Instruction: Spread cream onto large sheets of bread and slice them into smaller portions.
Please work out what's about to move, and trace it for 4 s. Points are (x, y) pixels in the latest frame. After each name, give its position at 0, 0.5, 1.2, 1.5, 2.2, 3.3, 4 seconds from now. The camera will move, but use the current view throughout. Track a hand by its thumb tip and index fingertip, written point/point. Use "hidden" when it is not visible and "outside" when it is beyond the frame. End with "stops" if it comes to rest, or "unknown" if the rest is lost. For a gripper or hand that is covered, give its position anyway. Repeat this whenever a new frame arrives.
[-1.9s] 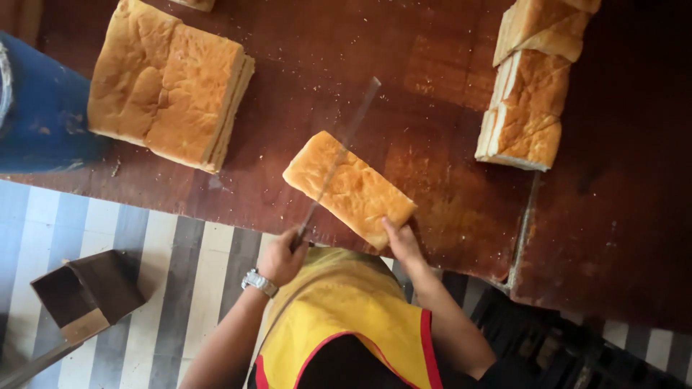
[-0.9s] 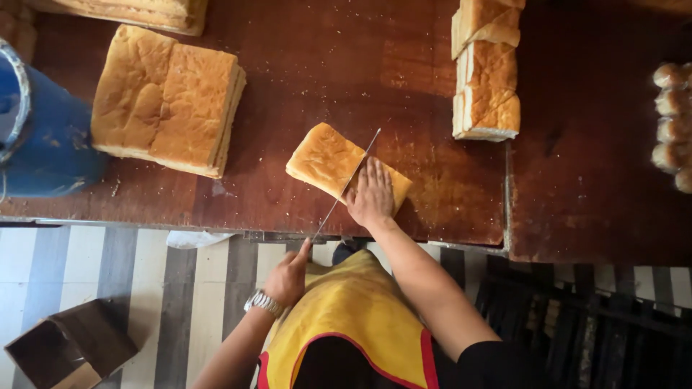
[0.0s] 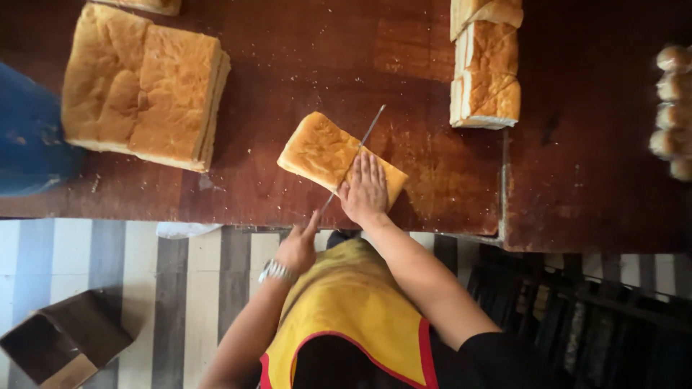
long bread knife: (347, 173) (336, 190) (333, 193) (338, 191) (315, 218) (382, 189) (404, 181)
stack of layered bread: (342, 161) (348, 164) (347, 165) (348, 165) (342, 164) (384, 182) (384, 185)
left hand: (308, 241)/(317, 211) (293, 260)/(304, 230) (300, 250)/(310, 220) (315, 232)/(324, 201) (280, 280)/(287, 256) (328, 247)/(340, 223) (348, 231)/(365, 205)
right hand: (346, 182)/(361, 154) (338, 172)/(335, 148) (338, 173)/(333, 151) (340, 174)/(333, 150) (368, 161)/(383, 139) (395, 189)/(409, 166) (384, 201)/(403, 184)

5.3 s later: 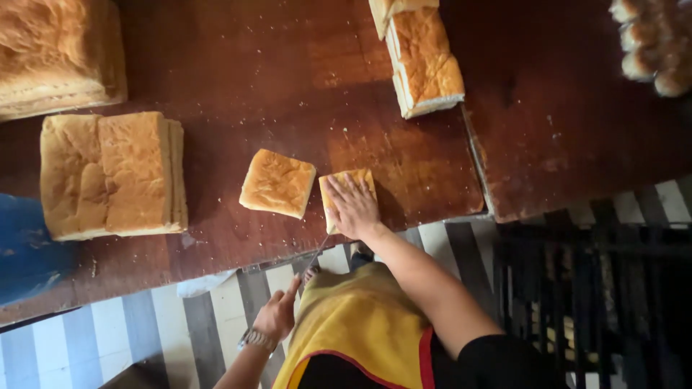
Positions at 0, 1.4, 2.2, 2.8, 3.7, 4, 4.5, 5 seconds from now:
long bread knife: (316, 255) (373, 158) (343, 214) (350, 133) (407, 77) (342, 146) (271, 190) (259, 175)
stack of layered bread: (349, 200) (342, 195) (348, 200) (343, 199) (443, 129) (441, 124) stops
square stack of layered bread: (278, 183) (278, 183) (278, 183) (278, 183) (278, 183) (278, 183) (271, 184) (277, 201)
left hand: (291, 304)/(298, 276) (322, 255)/(328, 229) (306, 273)/(313, 251) (334, 207)/(336, 204) (398, 152)/(403, 150) (352, 226)/(349, 224) (270, 268)/(263, 258) (246, 274)/(239, 255)
right hand: (329, 208)/(328, 181) (326, 205)/(322, 180) (367, 202)/(376, 204) (362, 212)/(372, 206) (448, 176)/(449, 175) (394, 216)/(393, 205) (293, 177)/(295, 169) (293, 244)/(295, 228)

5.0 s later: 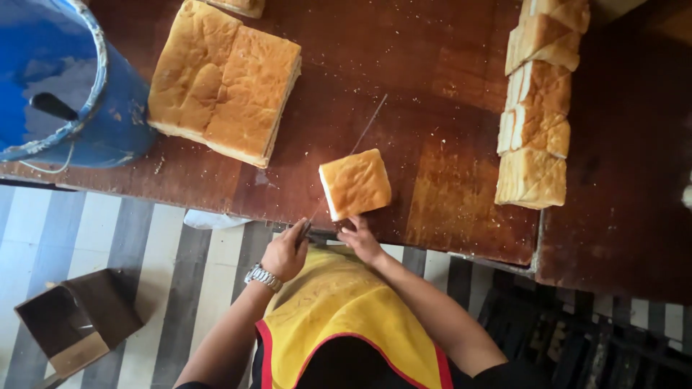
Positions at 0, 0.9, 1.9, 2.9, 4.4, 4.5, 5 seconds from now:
long bread knife: (351, 153) (346, 187) (368, 164) (377, 148) (331, 205) (372, 157) (287, 258)
left hand: (303, 240)/(302, 220) (295, 259)/(303, 238) (326, 225)/(331, 203) (310, 239)/(320, 213) (299, 249)/(309, 228) (311, 234)/(321, 209) (243, 311)/(254, 288)
right hand: (344, 228)/(347, 213) (362, 183)/(377, 164) (357, 182)/(372, 162) (329, 191)/(324, 165) (329, 190)/(326, 164) (329, 191)/(326, 166) (332, 190)/(332, 162)

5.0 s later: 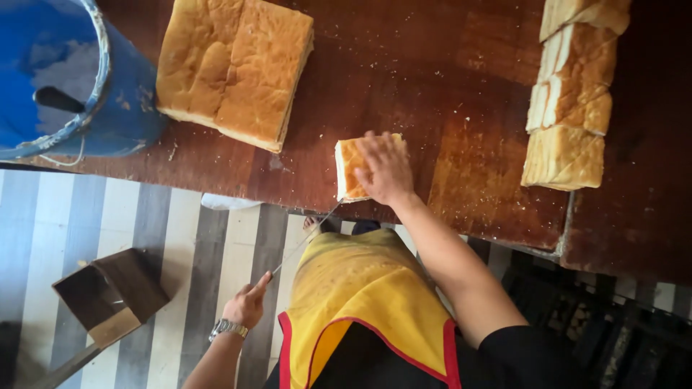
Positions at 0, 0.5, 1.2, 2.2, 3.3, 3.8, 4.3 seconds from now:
long bread knife: (305, 240) (383, 173) (438, 107) (390, 161) (289, 81) (365, 79) (372, 153)
square stack of layered bread: (370, 168) (384, 170) (442, 198) (562, 238) (559, 224) stops
stack of layered bread: (264, 76) (264, 76) (264, 76) (264, 76) (311, 110) (394, 158) (373, 153)
left hand: (262, 291)/(273, 270) (333, 230)/(339, 204) (395, 189)/(400, 186) (376, 242)/(371, 241) (288, 188)/(288, 187) (326, 160)/(325, 157) (352, 226)/(346, 200)
right hand: (354, 173)/(353, 143) (418, 179)/(419, 174) (426, 205)/(424, 205) (570, 203)/(579, 197) (353, 95)/(367, 80) (430, 193)/(425, 188) (405, 182)/(404, 170)

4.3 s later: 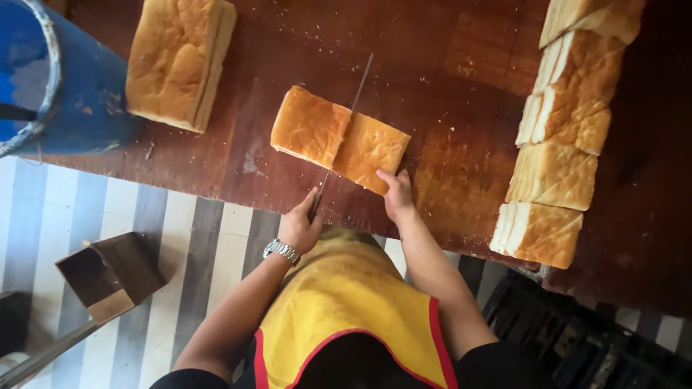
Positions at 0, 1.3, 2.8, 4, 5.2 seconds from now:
long bread knife: (343, 138) (339, 146) (357, 94) (351, 160) (369, 169)
stack of layered bread: (341, 138) (331, 125) (332, 119) (397, 158) (375, 162)
left hand: (320, 215)/(315, 187) (306, 238)/(308, 202) (333, 191)/(329, 157) (317, 219)/(319, 194) (309, 239)/(319, 212)
right hand: (379, 169)/(381, 156) (345, 142)/(357, 111) (329, 142)/(322, 114) (420, 168)/(414, 162) (389, 157)/(411, 135)

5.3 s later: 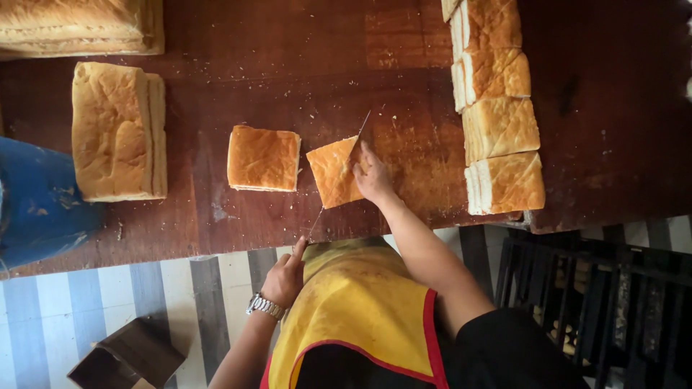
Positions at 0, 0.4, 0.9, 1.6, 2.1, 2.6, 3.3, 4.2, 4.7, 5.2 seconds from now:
long bread knife: (336, 182) (357, 146) (345, 169) (319, 213) (329, 190) (334, 152) (310, 225) (326, 204) (312, 234) (335, 234)
stack of layered bread: (338, 172) (341, 166) (340, 169) (340, 166) (340, 164) (326, 170) (338, 179) (341, 173) (343, 174) (386, 187)
left hand: (301, 265)/(302, 238) (321, 223)/(326, 188) (312, 251)/(313, 217) (295, 276)/(297, 248) (297, 268)/(300, 234) (296, 241)/(300, 209) (293, 271)/(295, 246) (303, 259)/(307, 228) (282, 295)/(287, 266) (311, 271)/(319, 244)
right hand: (354, 164)/(365, 139) (355, 160)/(365, 136) (351, 158)/(362, 134) (320, 178)/(317, 151) (320, 172)/(315, 148) (307, 181)/(303, 154) (319, 187)/(312, 160) (323, 179)/(315, 153) (356, 167)/(382, 145) (399, 182)/(394, 184)

